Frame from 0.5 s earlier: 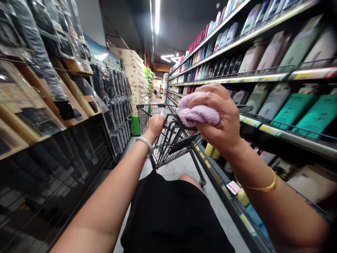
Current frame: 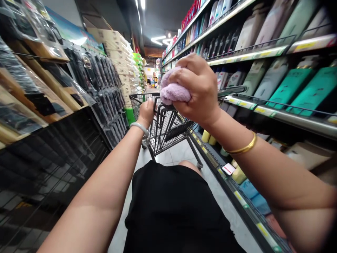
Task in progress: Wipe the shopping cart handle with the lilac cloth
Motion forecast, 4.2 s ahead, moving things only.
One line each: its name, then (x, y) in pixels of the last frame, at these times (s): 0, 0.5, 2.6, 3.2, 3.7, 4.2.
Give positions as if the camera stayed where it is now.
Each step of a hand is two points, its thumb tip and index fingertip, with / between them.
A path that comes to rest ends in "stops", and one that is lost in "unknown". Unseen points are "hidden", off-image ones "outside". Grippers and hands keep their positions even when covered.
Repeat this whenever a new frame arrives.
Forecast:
black wire shopping cart: (167, 125) (166, 125) (154, 125) (168, 124) (178, 122) (176, 132)
lilac cloth: (174, 87) (190, 87) hidden (220, 108) (236, 100) (228, 106)
right hand: (168, 93)/(164, 87) (186, 89)/(184, 83) unknown

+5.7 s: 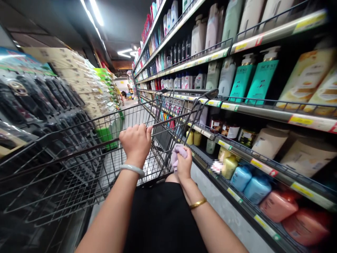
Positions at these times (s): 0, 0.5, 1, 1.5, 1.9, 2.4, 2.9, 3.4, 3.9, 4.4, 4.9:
black wire shopping cart: (118, 155) (117, 147) (130, 122) (128, 121) (135, 121) (144, 136) (143, 139) (141, 142) (143, 142) stops
lilac cloth: (178, 155) (172, 126) (173, 125) (159, 130) (160, 131) (163, 130) (161, 129) (177, 122) (166, 132) (177, 132) (180, 133)
left hand: (151, 127)/(145, 134) (150, 127)/(143, 135) (149, 127)/(143, 135) (150, 126)/(145, 135) (150, 125)/(146, 134) (146, 126)/(138, 139) (146, 127)/(135, 139) (149, 125)/(138, 137) (153, 122)/(142, 133) (152, 122)/(144, 127) (147, 124)/(138, 133)
right hand: (179, 153)/(180, 149) (171, 129)/(169, 126) (164, 133)/(165, 126) (161, 136)/(156, 126) (162, 135)/(159, 128) (164, 136)/(161, 129) (163, 137)/(159, 130) (171, 130)/(179, 122) (168, 136)/(166, 134) (177, 135)/(175, 134) (178, 135)/(177, 134)

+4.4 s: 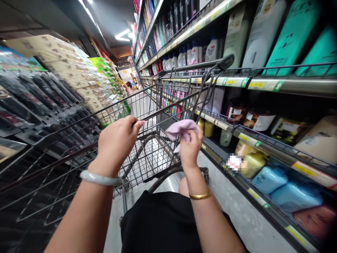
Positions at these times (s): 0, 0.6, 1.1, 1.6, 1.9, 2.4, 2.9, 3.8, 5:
black wire shopping cart: (134, 149) (133, 148) (132, 152) (138, 149) (139, 147) (140, 148) (135, 147) (134, 147) (139, 155)
lilac cloth: (182, 130) (186, 131) (182, 134) (181, 135) (180, 135) (177, 141) (171, 135) (156, 141) (166, 139)
left hand: (140, 121)/(134, 128) (133, 126)/(126, 137) (138, 121)/(130, 132) (143, 118)/(134, 130) (143, 119)/(135, 131) (146, 118)/(137, 127) (137, 124)/(127, 142) (143, 126)/(133, 137) (145, 122)/(136, 136)

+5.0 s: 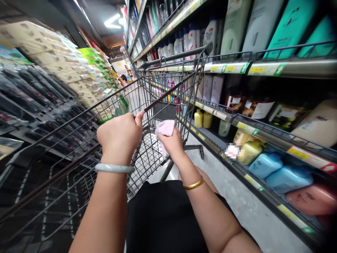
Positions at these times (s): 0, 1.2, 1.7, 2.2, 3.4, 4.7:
black wire shopping cart: (138, 146) (138, 146) (140, 143) (140, 143) (133, 127) (136, 129)
lilac cloth: (165, 130) (167, 140) hidden hidden (151, 106) (157, 122)
left hand: (142, 113)/(134, 128) (142, 113)/(134, 125) (144, 110)/(136, 122) (146, 107)/(137, 118) (149, 102)/(146, 106) (150, 101)/(146, 105)
right hand: (157, 131)/(161, 125) (166, 136)/(169, 132) unknown

